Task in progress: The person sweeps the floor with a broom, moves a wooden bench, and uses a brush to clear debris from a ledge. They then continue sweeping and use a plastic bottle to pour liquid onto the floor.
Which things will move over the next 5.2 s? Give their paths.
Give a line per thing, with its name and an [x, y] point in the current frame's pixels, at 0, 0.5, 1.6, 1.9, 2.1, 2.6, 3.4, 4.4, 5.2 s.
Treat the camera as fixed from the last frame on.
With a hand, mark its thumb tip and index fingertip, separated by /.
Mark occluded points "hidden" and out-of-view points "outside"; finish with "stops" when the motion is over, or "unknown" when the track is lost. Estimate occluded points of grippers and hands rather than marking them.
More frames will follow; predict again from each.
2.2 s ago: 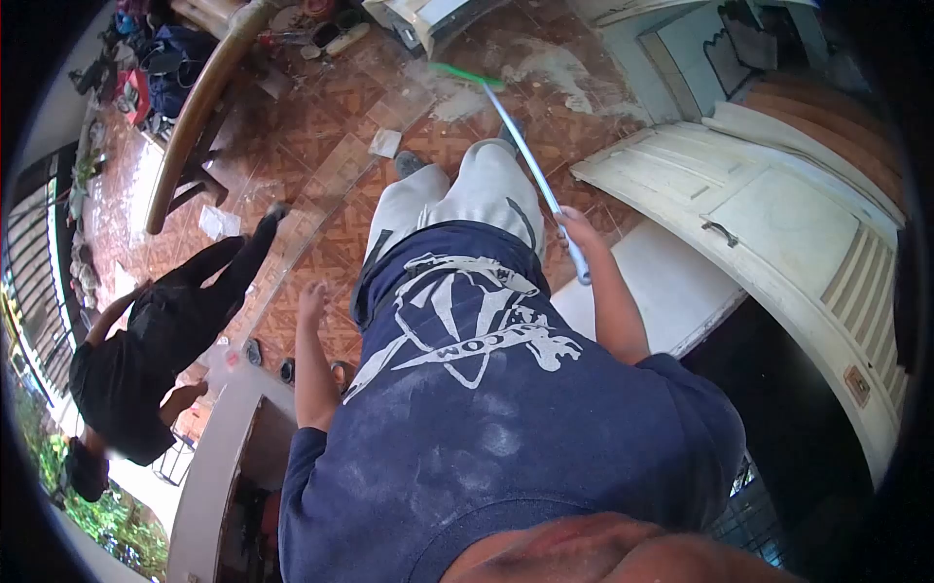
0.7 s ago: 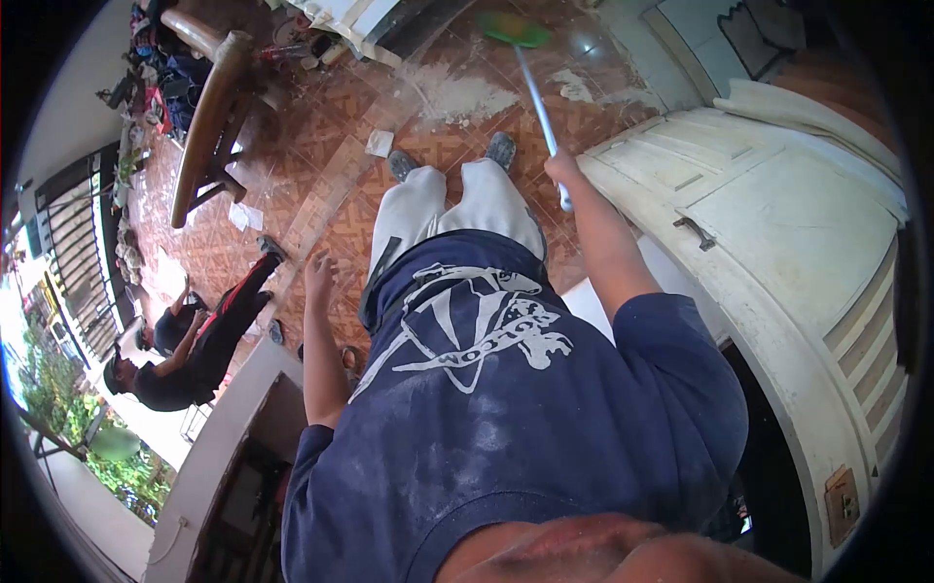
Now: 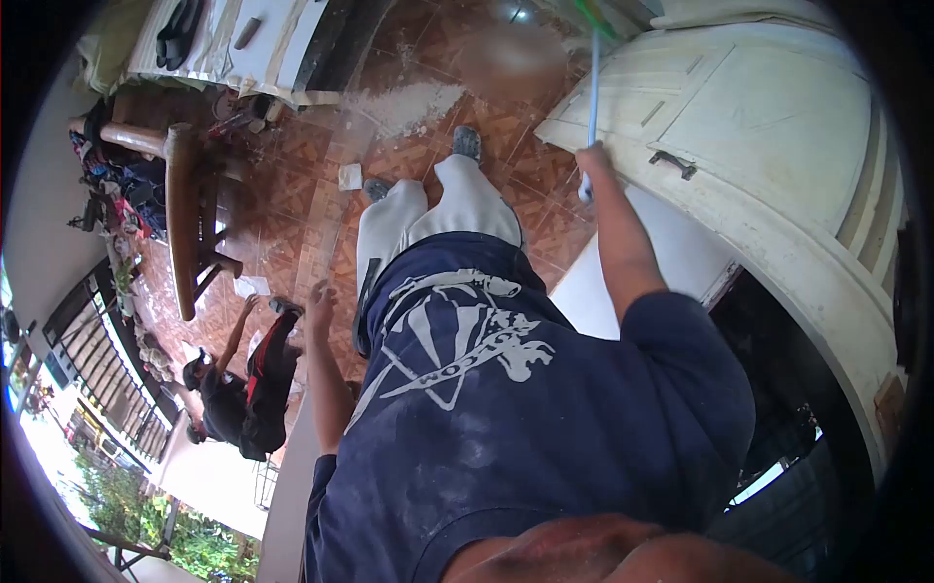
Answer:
green broom with light blue handle: [593, 90] [523, 168] [543, 98] [516, 131] [558, 139] [542, 200] [497, 177] hidden [679, 209]
white louvered wooden door: [737, 124] [737, 124] [737, 124] [737, 124] [737, 124] [737, 124] [737, 124] hidden [573, 20]
left hand: [330, 288]/[330, 281] [302, 306]/[303, 297] [337, 282]/[340, 278] [324, 291]/[324, 283] [358, 308]/[358, 302] [316, 308]/[317, 298] [316, 335]/[316, 326] unknown
right hand: [584, 151]/[592, 150] [527, 232]/[534, 219] [548, 166]/[554, 152] [563, 221]/[563, 208] [583, 219]/[591, 200] [555, 265]/[555, 267] [512, 237]/[519, 226] unknown

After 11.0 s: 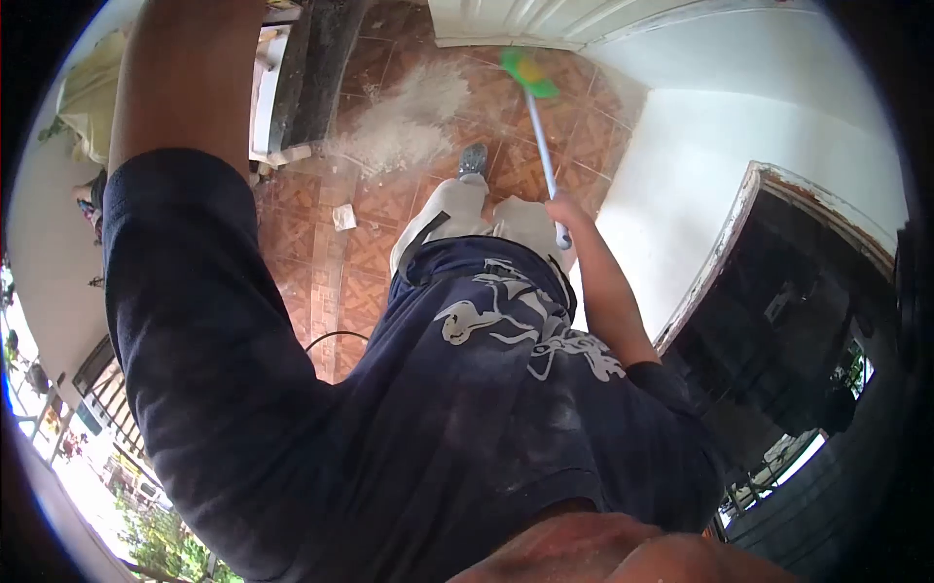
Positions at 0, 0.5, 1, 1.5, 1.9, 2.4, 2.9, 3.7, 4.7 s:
green broom with light blue handle: hidden hidden hidden [668, 177] [684, 239] [671, 172] [637, 121] [642, 122] [632, 133]

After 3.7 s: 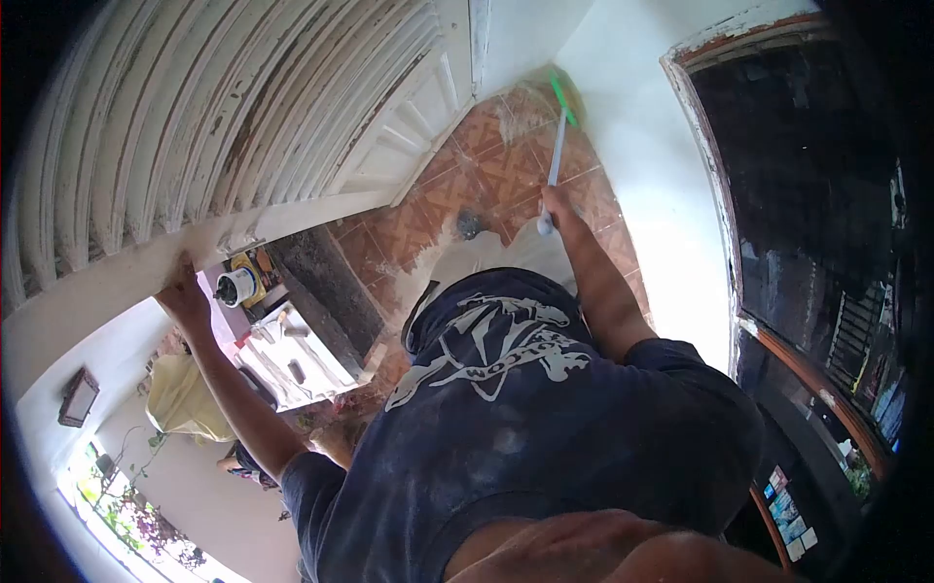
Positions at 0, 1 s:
green broom with light blue handle: [558, 150] [559, 173]
right hand: [542, 184]/[539, 191] [572, 223]/[578, 221]

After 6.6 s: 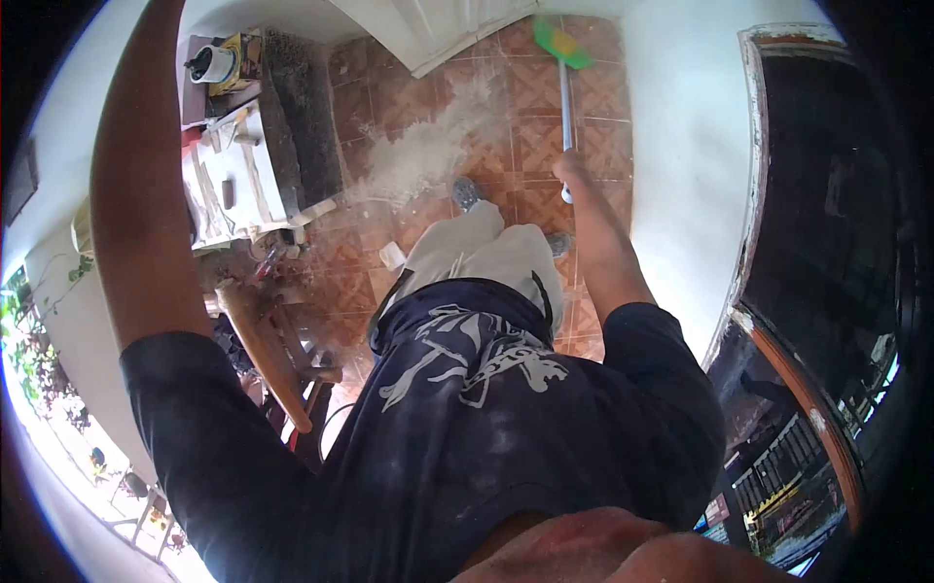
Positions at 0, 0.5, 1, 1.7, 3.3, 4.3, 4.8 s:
green broom with light blue handle: hidden hidden [645, 181] [675, 122] [656, 160] [625, 317] [643, 285]
white louvered wooden door: hidden hidden [529, 104] outside outside [699, 115] [638, 207]

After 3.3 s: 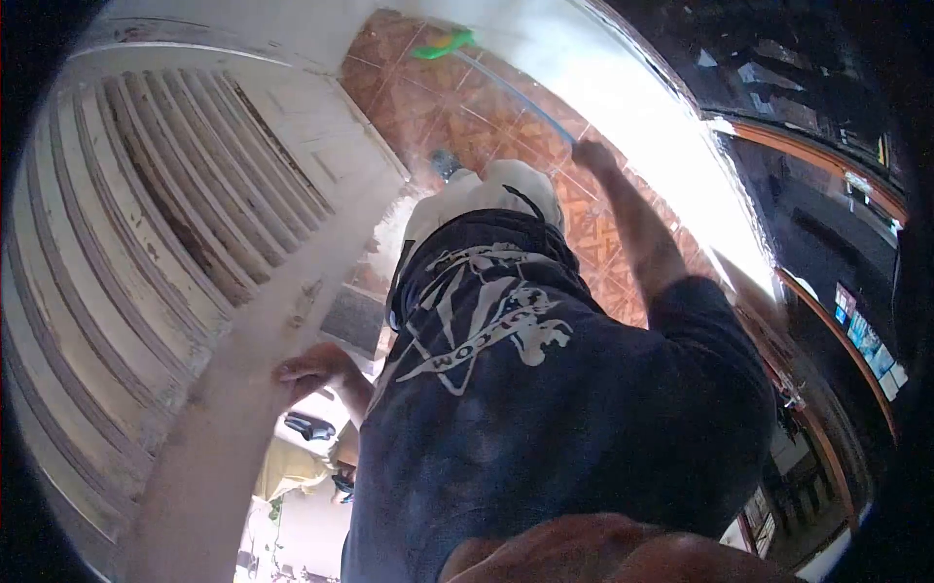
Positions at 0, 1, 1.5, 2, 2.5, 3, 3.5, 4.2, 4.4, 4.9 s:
green broom with light blue handle: [514, 96] [623, 230] [611, 195] [570, 217] [576, 213] [559, 294] [625, 261] [631, 229] [594, 285] [457, 289]
white louvered wooden door: [233, 219] [420, 205] [492, 256] [484, 307] [448, 294] stops
left hand: [268, 358]/[241, 393] [362, 235]/[302, 320] [381, 276]/[314, 309] [429, 340]/[394, 338] [550, 416]/[547, 413] [460, 393]/[452, 385] [533, 390]/[534, 387] [589, 383]/[591, 380] [561, 387]/[558, 382] [530, 416]/[527, 411]
right hand: [577, 155]/[579, 150] [653, 299]/[653, 298] [666, 243]/[670, 234] [603, 253]/[603, 245] [609, 251]/[613, 235] [622, 322]/[614, 308] [647, 288]/[645, 271] [654, 249]/[648, 235] [639, 290]/[628, 280] [507, 291]/[500, 277]

